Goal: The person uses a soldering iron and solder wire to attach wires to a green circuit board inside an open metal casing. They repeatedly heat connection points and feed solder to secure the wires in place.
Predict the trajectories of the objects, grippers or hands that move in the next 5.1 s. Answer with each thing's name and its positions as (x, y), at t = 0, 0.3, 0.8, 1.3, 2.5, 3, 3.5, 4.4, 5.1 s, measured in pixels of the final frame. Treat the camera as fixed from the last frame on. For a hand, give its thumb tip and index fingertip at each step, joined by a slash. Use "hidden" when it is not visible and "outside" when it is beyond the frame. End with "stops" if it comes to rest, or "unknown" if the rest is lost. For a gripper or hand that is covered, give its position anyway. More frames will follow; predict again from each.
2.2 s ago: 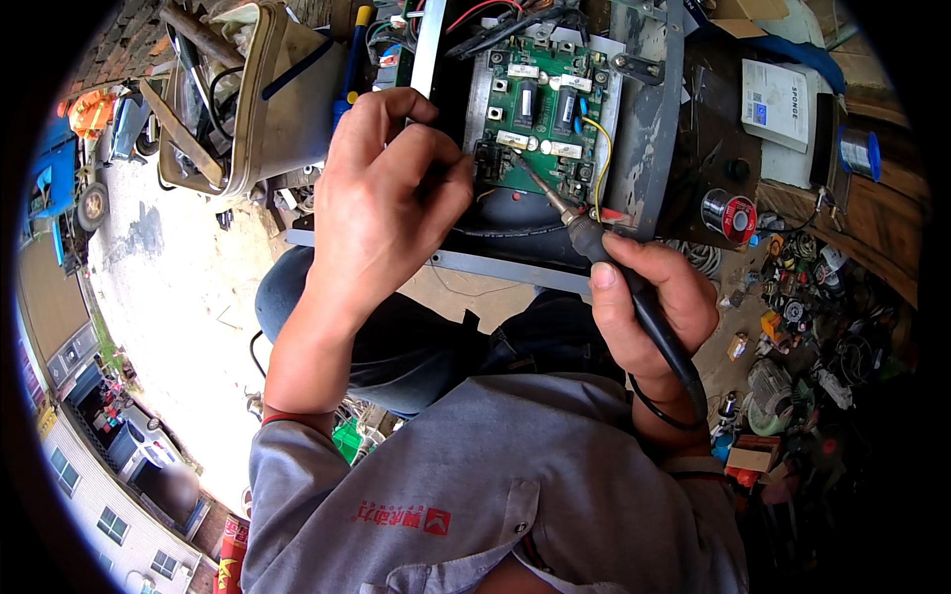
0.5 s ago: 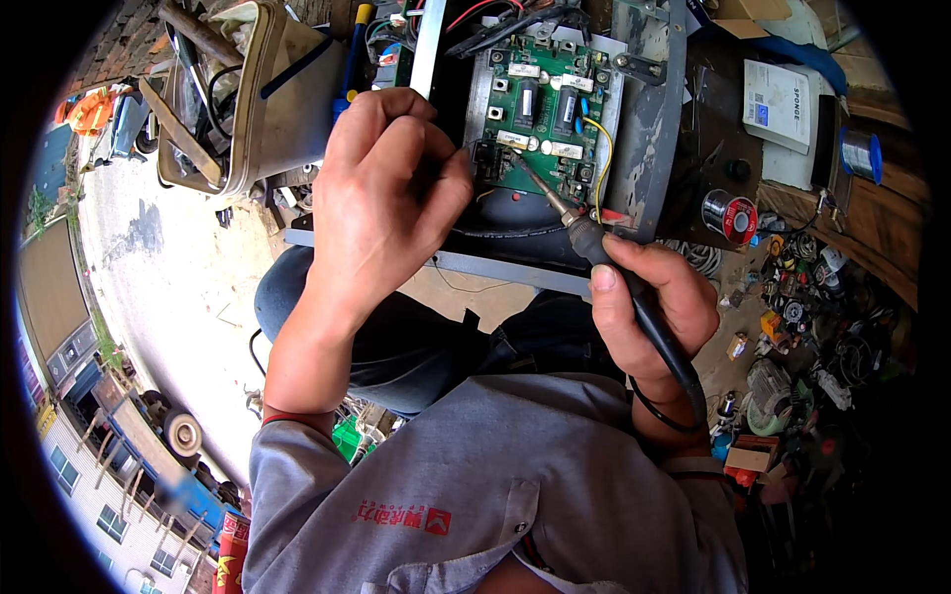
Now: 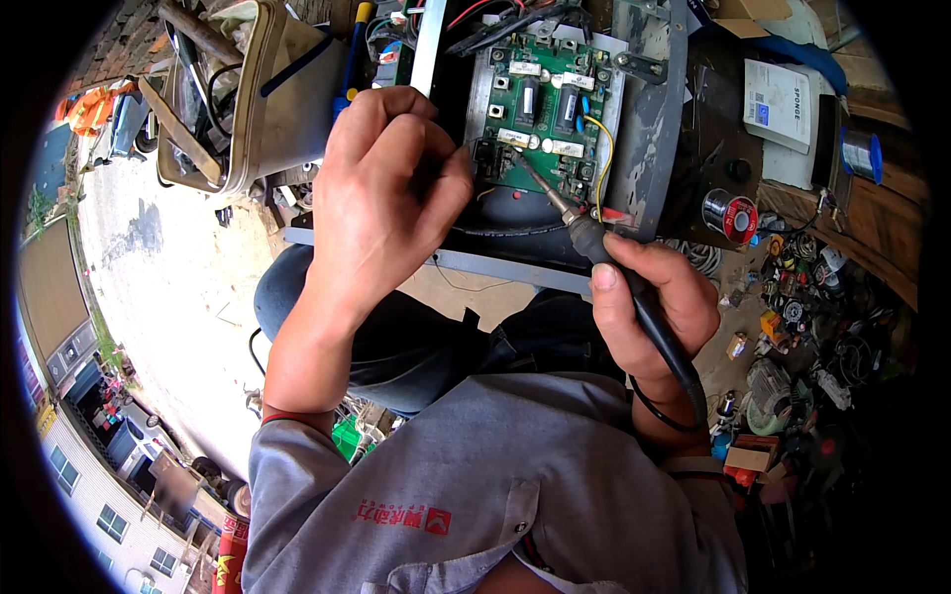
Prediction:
black-handled soldering iron: (599, 249) (675, 281) (621, 262) (708, 249) (626, 271) stops
thin solder wire: (470, 151) (448, 150) (555, 309) (493, 219) (518, 170) (520, 170) (524, 167) (529, 166) (452, 203)
left hand: (451, 155)/(435, 151) (443, 160)/(426, 156) (540, 323)/(528, 308) (488, 239)/(465, 234) (493, 181)/(494, 164) (497, 180)/(496, 162) (502, 175)/(500, 158) (505, 174)/(504, 156) (461, 159)/(466, 143)
right hand: (589, 268)/(612, 241) (669, 326)/(698, 271) (561, 315)/(590, 303) (662, 294)/(712, 236) (617, 291)/(634, 257) stops

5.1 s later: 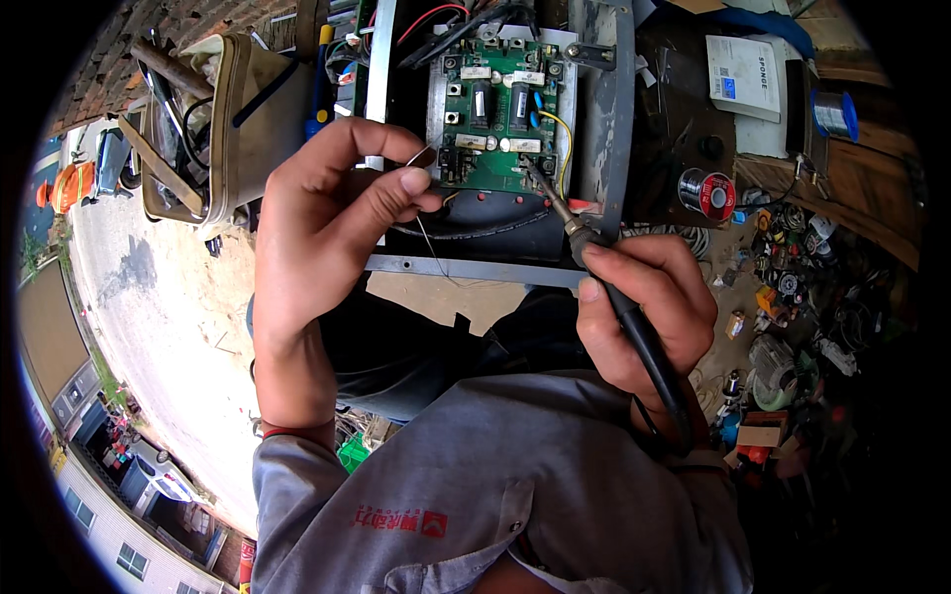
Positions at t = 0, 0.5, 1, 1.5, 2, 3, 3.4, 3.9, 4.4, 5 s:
thin solder wire: (416, 211) (434, 242) (437, 251) (438, 254) (440, 254) (441, 254) (444, 253) (446, 253) (446, 251) (410, 209)
left hand: (419, 168)/(424, 152) (438, 182)/(436, 174) (433, 182)/(436, 177) (429, 184)/(436, 177) (434, 183)/(440, 176) (441, 183)/(448, 172) (446, 182)/(453, 171) (456, 182)/(458, 169) (452, 176)/(452, 167) (419, 158)/(422, 145)
right hand: (587, 280)/(597, 247) (590, 280)/(596, 247) (587, 282)/(596, 246) (604, 294)/(613, 257) (588, 289)/(599, 255) stops

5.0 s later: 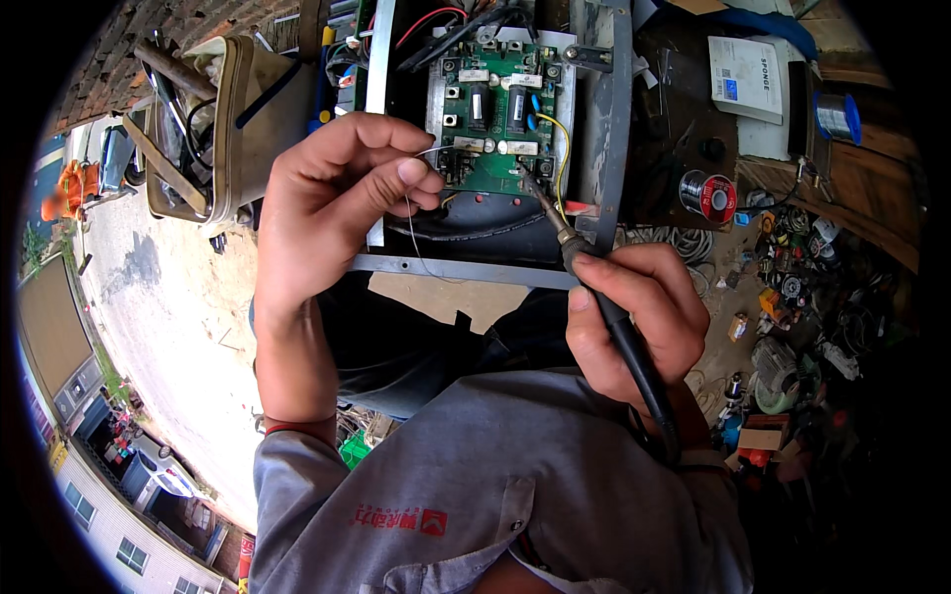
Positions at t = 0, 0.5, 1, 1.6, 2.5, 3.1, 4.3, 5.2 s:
thin solder wire: (409, 211) (407, 222) (415, 223) (441, 254) (445, 248) (448, 259) (451, 256) (455, 254)
left hand: (417, 161)/(421, 147) (425, 172)/(424, 162) (425, 171)/(425, 164) (444, 186)/(448, 174) (450, 178)/(454, 165) (447, 187)/(452, 172) (455, 186)/(459, 171) (458, 184)/(462, 168)

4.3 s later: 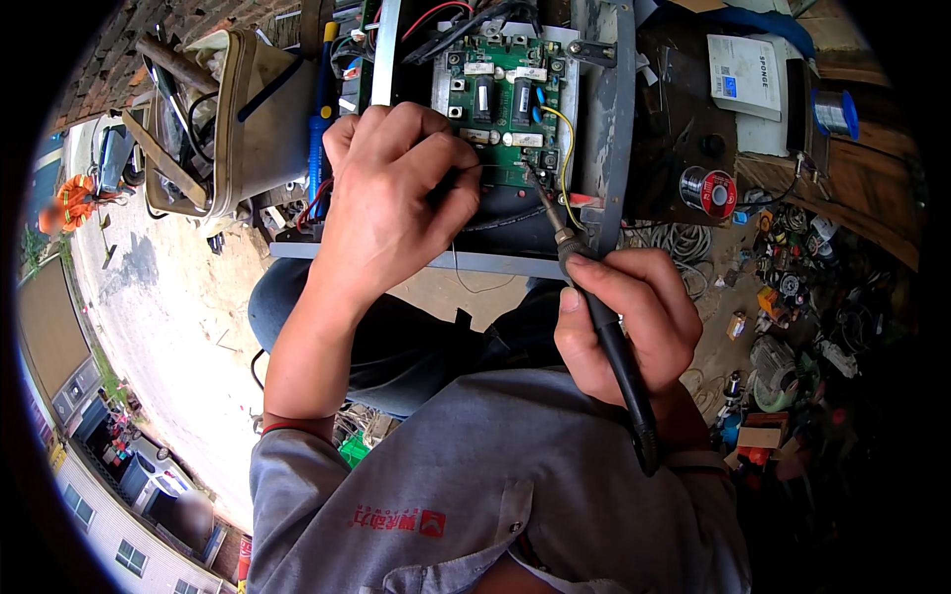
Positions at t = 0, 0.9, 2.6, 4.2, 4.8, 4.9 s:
black-handled soldering iron: (580, 263) (579, 262) hidden hidden (702, 222) (711, 207)
thin solder wire: (453, 249) (457, 248) (460, 248) (452, 240) (432, 249) (470, 189)
left hand: (457, 180)/(462, 164) (461, 177)/(465, 161) (467, 175)/(472, 156) (457, 165)/(455, 153) (444, 170)/(438, 163) (453, 193)/(445, 194)

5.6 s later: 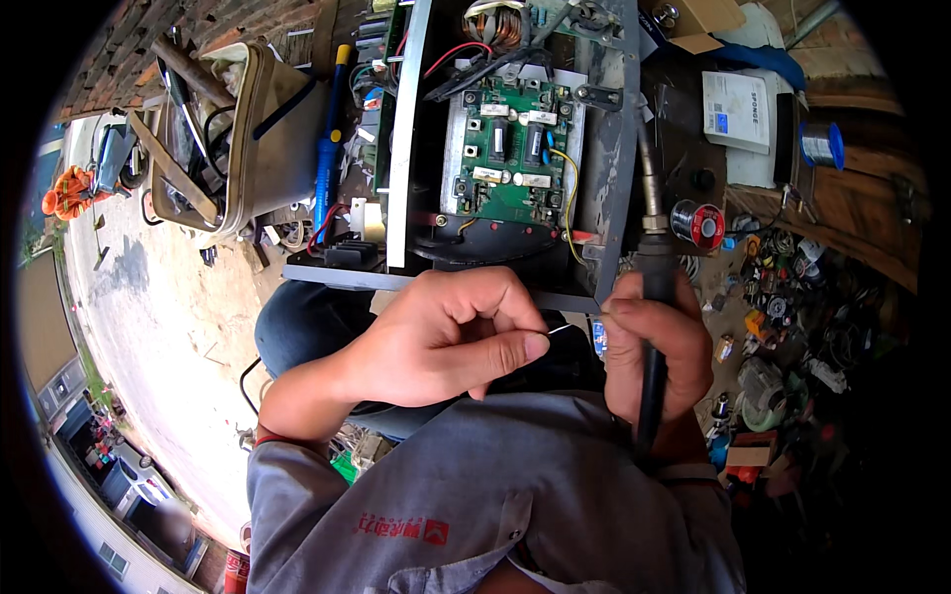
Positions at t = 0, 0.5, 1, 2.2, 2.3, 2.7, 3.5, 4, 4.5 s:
black-handled soldering iron: (657, 263) (791, 315) (785, 326) (718, 228) (732, 231) (669, 200) (605, 152) (596, 151) (591, 152)
thin solder wire: (553, 331) (558, 378) hidden (400, 166) (403, 183) (428, 210) (450, 225) stops
left hand: (536, 349)/(530, 347) (475, 329)/(502, 324) outside (384, 84)/(390, 81) (402, 97)/(400, 98) (439, 119)/(423, 126) (453, 122)/(432, 128) stops
right hand: (595, 310)/(617, 303) (741, 366)/(773, 333) (751, 355)/(770, 337) (685, 241)/(703, 218) (696, 249)/(721, 223) (677, 256)/(681, 188) (614, 160)/(628, 140) (607, 164)/(615, 141) (605, 161)/(614, 143)

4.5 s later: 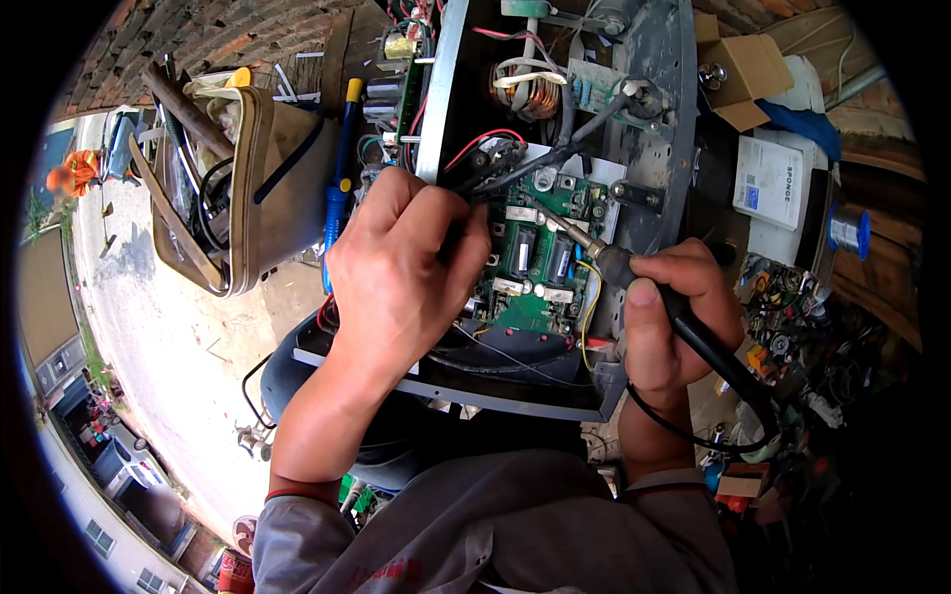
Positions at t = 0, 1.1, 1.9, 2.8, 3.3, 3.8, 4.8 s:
black-handled soldering iron: (621, 270) (621, 267) (618, 266) (620, 265) (619, 265) (638, 281) (643, 239)
thin solder wire: (467, 333) (467, 333) (471, 330) (441, 304) (438, 299) (443, 320) (452, 327)
left hand: (475, 216)/(456, 221) (476, 217)/(462, 216) (477, 215)/(463, 212) (447, 245)/(440, 235) (443, 237)/(435, 231) (445, 233)/(429, 237) (456, 244)/(439, 245)
right hand: (634, 282)/(646, 262) (631, 278)/(643, 258) (630, 278)/(640, 258) (631, 274)/(642, 256) (628, 274)/(640, 256) (651, 293)/(661, 272) (667, 249)/(664, 223)

